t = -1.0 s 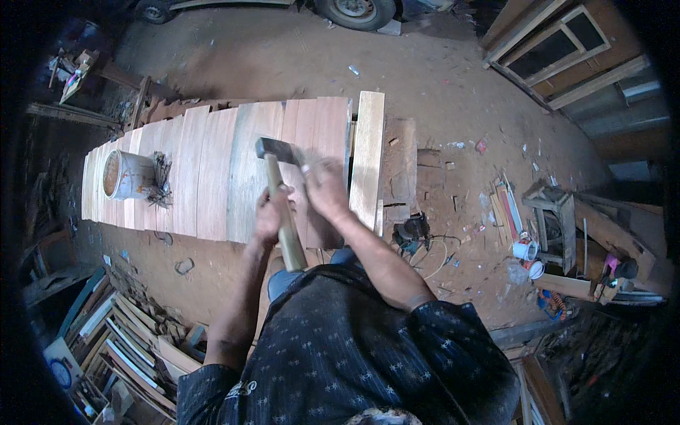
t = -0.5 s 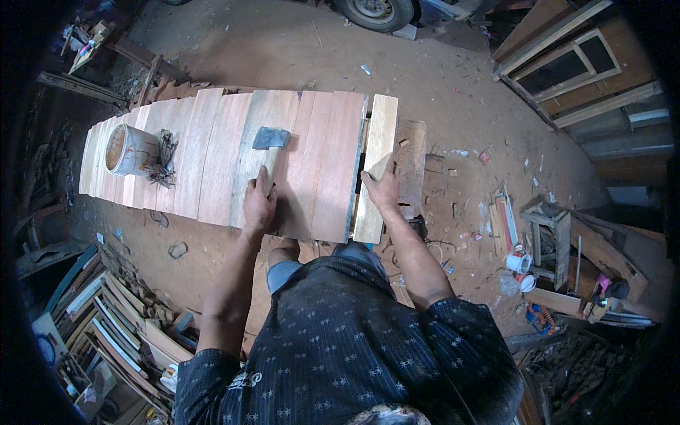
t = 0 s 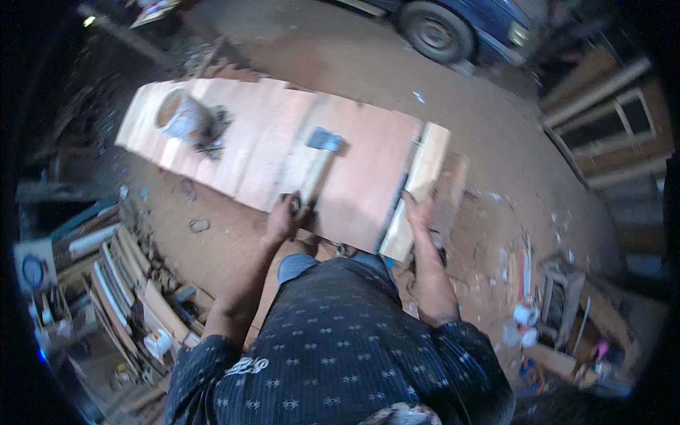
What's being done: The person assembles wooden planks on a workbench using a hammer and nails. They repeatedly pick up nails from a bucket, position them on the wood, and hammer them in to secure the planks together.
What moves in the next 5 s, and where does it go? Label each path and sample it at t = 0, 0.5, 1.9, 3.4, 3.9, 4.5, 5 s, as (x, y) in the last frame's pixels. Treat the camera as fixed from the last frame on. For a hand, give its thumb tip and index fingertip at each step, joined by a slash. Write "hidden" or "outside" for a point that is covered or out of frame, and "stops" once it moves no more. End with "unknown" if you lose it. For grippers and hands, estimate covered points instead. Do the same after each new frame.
hatchet-style hammer with wooden handle: (316, 173) (316, 179) (318, 169) (286, 156) stops
left hand: (306, 210)/(297, 195) (240, 180)/(234, 173) (180, 117)/(183, 117) (198, 104)/(201, 106) (191, 103)/(193, 102) (167, 100)/(172, 102) (184, 107)/(186, 109)
right hand: (405, 194)/(430, 186) (400, 187)/(427, 172) (315, 175)/(334, 166) (279, 172)/(295, 159) stops

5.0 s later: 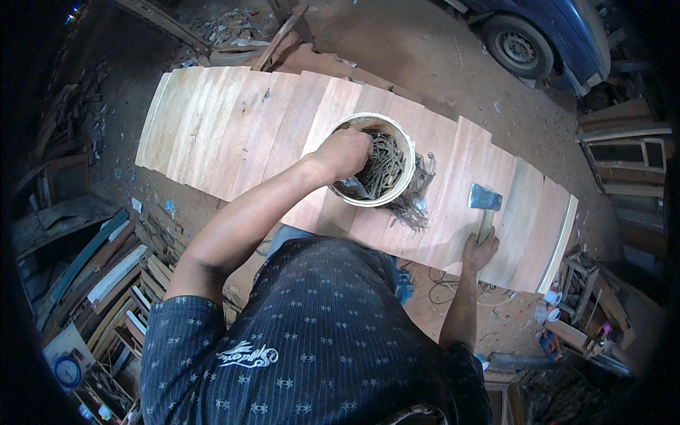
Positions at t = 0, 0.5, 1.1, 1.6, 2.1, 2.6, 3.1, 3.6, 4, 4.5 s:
left hand: (363, 154)/(362, 155) (366, 142)/(364, 144) (370, 140)/(366, 141) (354, 137)/(359, 146) (349, 159)/(353, 161) (357, 139)/(357, 144) (368, 138)/(367, 140) (361, 136)/(362, 138) (365, 137)/(363, 136) (355, 148)/(357, 151)

